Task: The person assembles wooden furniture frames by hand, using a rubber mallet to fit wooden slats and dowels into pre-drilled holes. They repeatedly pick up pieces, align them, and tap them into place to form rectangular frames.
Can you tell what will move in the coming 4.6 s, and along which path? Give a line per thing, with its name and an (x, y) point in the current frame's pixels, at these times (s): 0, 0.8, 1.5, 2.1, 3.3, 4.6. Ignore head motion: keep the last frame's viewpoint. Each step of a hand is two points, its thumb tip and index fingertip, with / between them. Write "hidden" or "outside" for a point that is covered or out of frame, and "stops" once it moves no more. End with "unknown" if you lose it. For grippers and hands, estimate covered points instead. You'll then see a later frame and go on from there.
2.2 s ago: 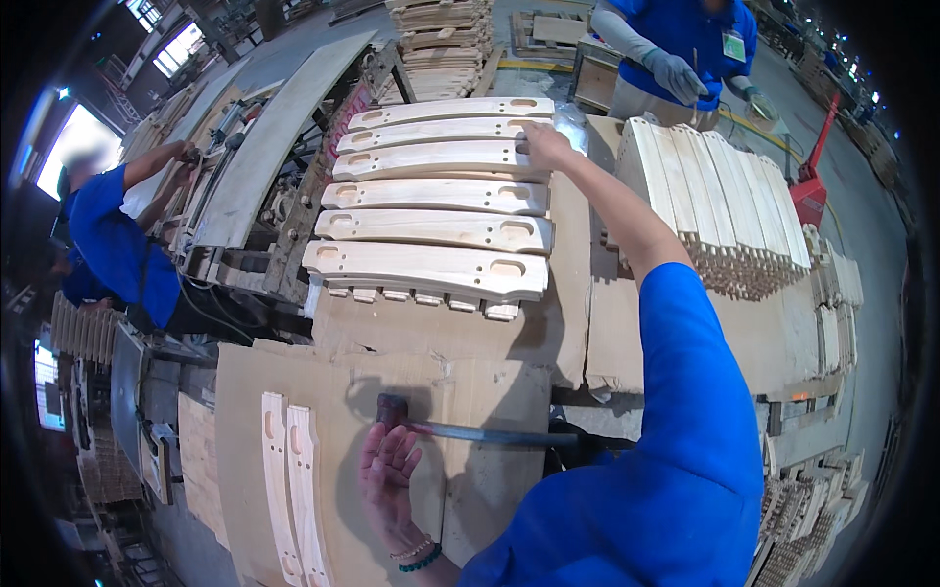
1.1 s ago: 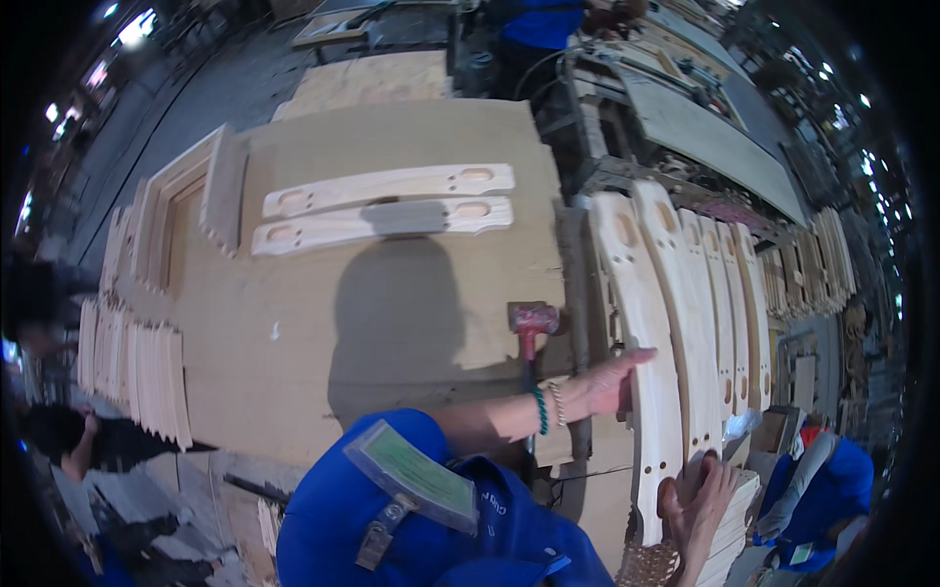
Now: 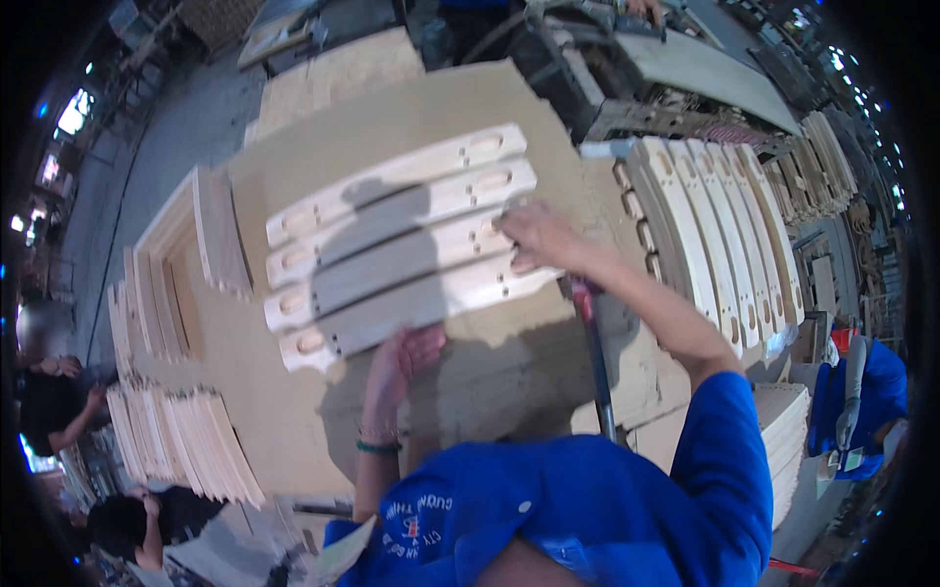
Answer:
curved slotted wooden rail: (778, 235) (778, 235) (771, 226) (742, 192) hidden (377, 118)
U-shaped wooden frame: (173, 210) (173, 210) (173, 210) (173, 210) hidden (134, 194)
left hand: (399, 324)/(431, 324) (389, 297)/(398, 298) (383, 299)/(397, 308) (396, 298)/(412, 313) (413, 348)/(391, 314) (143, 279)/(148, 282)
right hand: (516, 265)/(501, 228) (661, 210)/(665, 194) (771, 241)/(785, 238) (759, 238)/(775, 212) (600, 345)/(617, 321) (592, 347)/(593, 357)

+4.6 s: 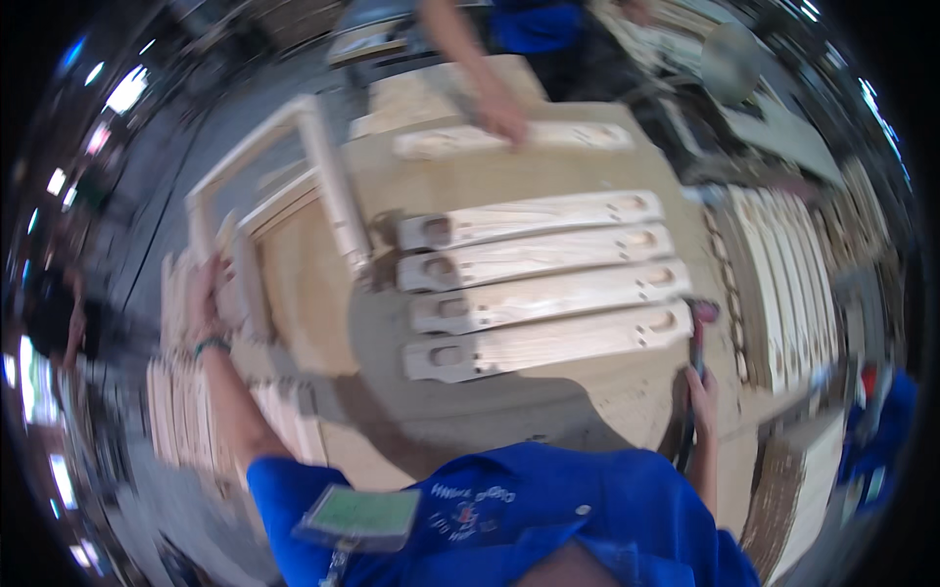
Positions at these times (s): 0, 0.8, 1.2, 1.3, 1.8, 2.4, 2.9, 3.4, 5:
red-headed rubber mallet: (698, 352) (691, 349) (702, 343) (718, 336) (765, 165) (804, 187) (788, 173) (488, 162) (691, 320)
U-shaped wooden frame: (250, 147) (539, 39) (558, 61) (564, 64) (574, 74) (551, 82) (536, 92) (533, 99) (481, 110)
left hand: (220, 254)/(223, 259) (473, 138)/(464, 132) (480, 162)/(471, 156) (483, 166)/(474, 160) (482, 167)/(476, 157) (467, 174)/(459, 171) (450, 175)/(447, 171) (459, 181)/(454, 173) (252, 287)/(246, 292)
right hand: (691, 370)/(690, 380) (682, 371)/(680, 376) (695, 364)/(695, 363) (711, 354)/(709, 352) (783, 173)/(774, 194) (813, 210)/(790, 228) (813, 208)/(783, 239) (501, 152)/(542, 185) (702, 341)/(696, 358)

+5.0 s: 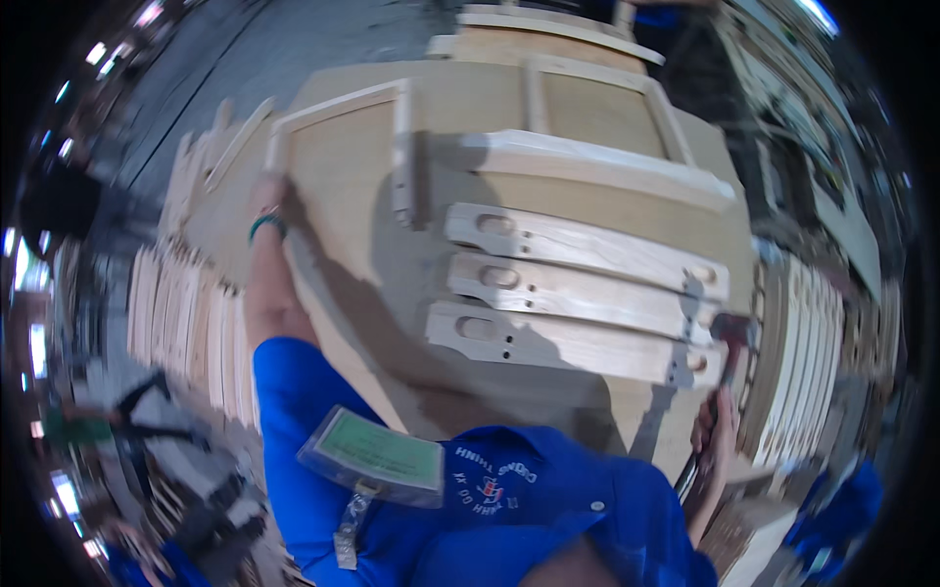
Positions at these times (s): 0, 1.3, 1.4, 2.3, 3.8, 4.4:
red-headed rubber mallet: (727, 370) (734, 467) (738, 465) (849, 347) (855, 372) (768, 407)
curved slotted wooden rail: (587, 248) (587, 248) (587, 248) (587, 248) (587, 248) (599, 165)
U-shaped wooden frame: (338, 106) (747, 79) (743, 85) (720, 128) (699, 152) (634, 25)
left hand: (289, 174)/(281, 178) (601, 137)/(595, 127) (599, 141)/(594, 131) (581, 176)/(575, 167) (562, 192)/(560, 180) (550, 55)/(538, 59)
right hand: (727, 393)/(714, 406) (722, 469)/(704, 478) (724, 468)/(705, 477) (847, 349)/(822, 363) (858, 366)/(830, 372) (760, 418)/(735, 429)

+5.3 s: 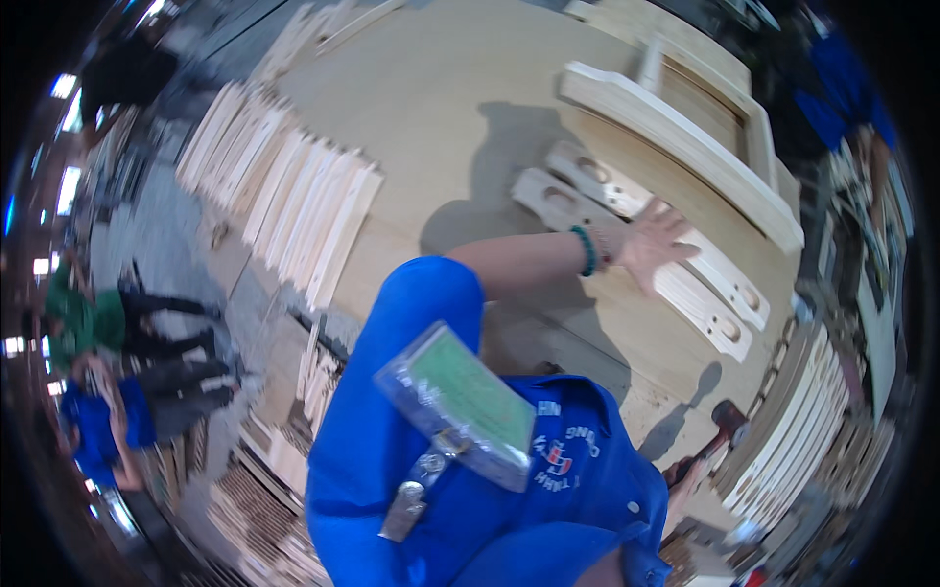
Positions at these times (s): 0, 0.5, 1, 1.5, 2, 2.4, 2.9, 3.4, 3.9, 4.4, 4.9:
red-headed rubber mallet: (714, 445) (688, 441) (685, 440) (723, 401) (721, 404) (710, 414) stops
curved slotted wooden rail: (690, 144) (690, 144) (707, 137) (712, 122) (719, 116) stops
curved slotted wooden rail: (668, 230) (668, 230) (668, 230) (668, 230) (666, 208) (720, 237) stops
curved slotted wooden rail: (639, 257) (639, 257) (639, 257) (639, 257) (646, 239) (696, 260) stops
U-shaped wooden frame: (708, 63) (708, 63) (741, 76) (723, 56) stops
left hand: (649, 295)/(696, 249) (709, 218)/(690, 199) (697, 101)/(697, 124) (703, 103)/(698, 124) (682, 298)/(718, 239) (449, 208)/(431, 163) (473, 209)/(470, 158) (632, 234)/(702, 201) (726, 386)/(777, 362) (684, 586)/(722, 576) (682, 586)/(721, 575)
right hand: (707, 459)/(688, 462) (676, 454)/(660, 460) (666, 447)/(657, 451) (699, 408)/(700, 419) (707, 412)/(714, 421) (708, 457)/(715, 458) (691, 456)/(699, 459) (620, 524)/(624, 531) outside outside outside

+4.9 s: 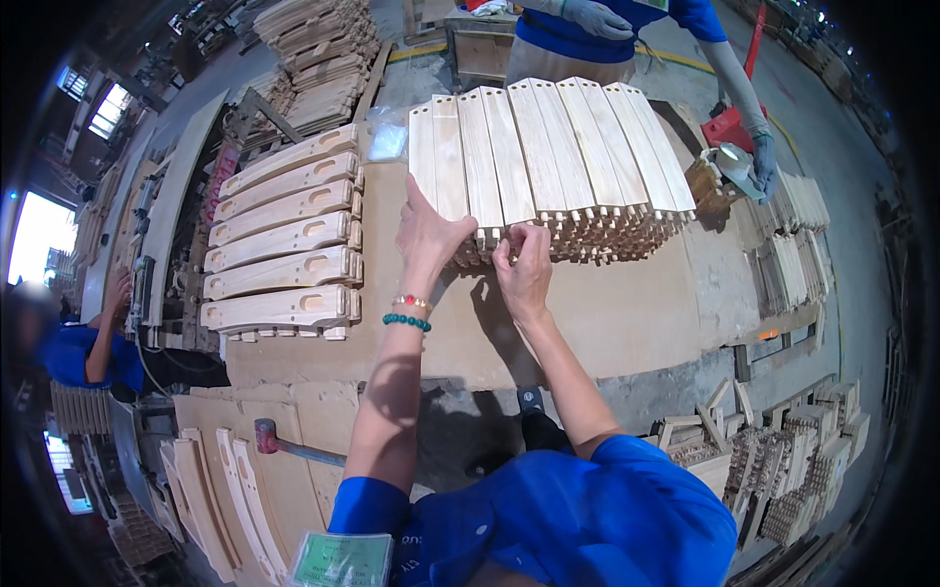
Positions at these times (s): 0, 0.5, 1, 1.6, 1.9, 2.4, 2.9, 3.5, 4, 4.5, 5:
bundle of doweled wooden slats: (438, 161) (431, 182) (318, 393) (321, 569) outside stops
bundle of doweled wooden slats: (495, 156) (495, 156) (495, 156) (495, 156) (495, 156) (484, 153) (485, 278) (694, 314) (671, 301) (648, 283) (433, 349)
bundle of doweled wooden slats: (551, 145) (551, 145) (551, 145) (551, 145) (551, 145) (551, 145) (551, 145) (554, 142) (534, 175) (495, 190) outside
left hand: (466, 220)/(410, 179) (461, 253)/(390, 202) (389, 454)/(325, 438) (340, 583)/(299, 570) (407, 391)/(338, 349) (521, 229)/(460, 167) (485, 347)/(414, 275) (579, 221)/(531, 152) (526, 255)/(485, 183) (531, 238)/(454, 188) outside/(334, 585)
right hand: (498, 247)/(512, 232) (489, 264)/(490, 257) (346, 433)/(336, 402) (385, 440)/(379, 417) (489, 367)/(485, 351) (570, 303)/(560, 293) (497, 301)/(459, 303) (705, 341)/(666, 311) (681, 330)/(641, 305) (665, 300)/(618, 290) (461, 389)/(424, 370)

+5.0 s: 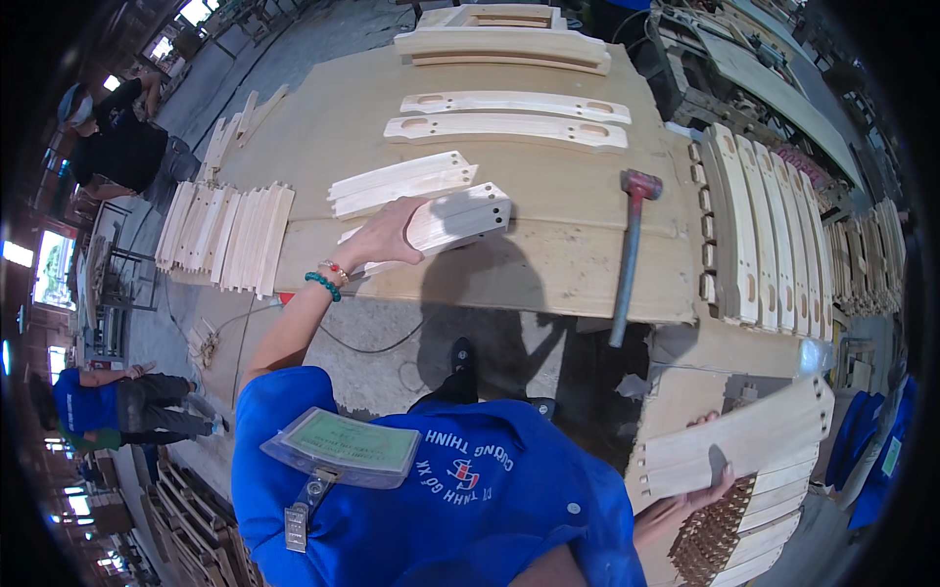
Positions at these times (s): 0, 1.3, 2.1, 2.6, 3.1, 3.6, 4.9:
curved slotted wooden rail: (514, 103) (524, 81) (533, 74) stops
curved slotted wooden rail: (507, 128) (520, 106) (526, 95) stops
bundle of doweled wooden slats: (734, 437) (642, 283) (411, 75) (424, 125) (415, 126) hidden hidden
bundle of doweled wooden slats: (433, 226) (403, 189) (403, 189) (403, 189) (403, 189) hidden hidden
left hand: (428, 251)/(440, 198) (525, 124)/(536, 88) (388, 120)/(395, 77) (406, 148)/(429, 107) (417, 106)/(420, 74) (627, 224)/(660, 191) (745, 565)/(784, 522)
right hand: (726, 474)/(722, 423) (637, 311)/(626, 274) (423, 150)/(452, 113) (513, 171)/(540, 154) (650, 326)/(679, 335) (701, 574)/outside (694, 580)/outside

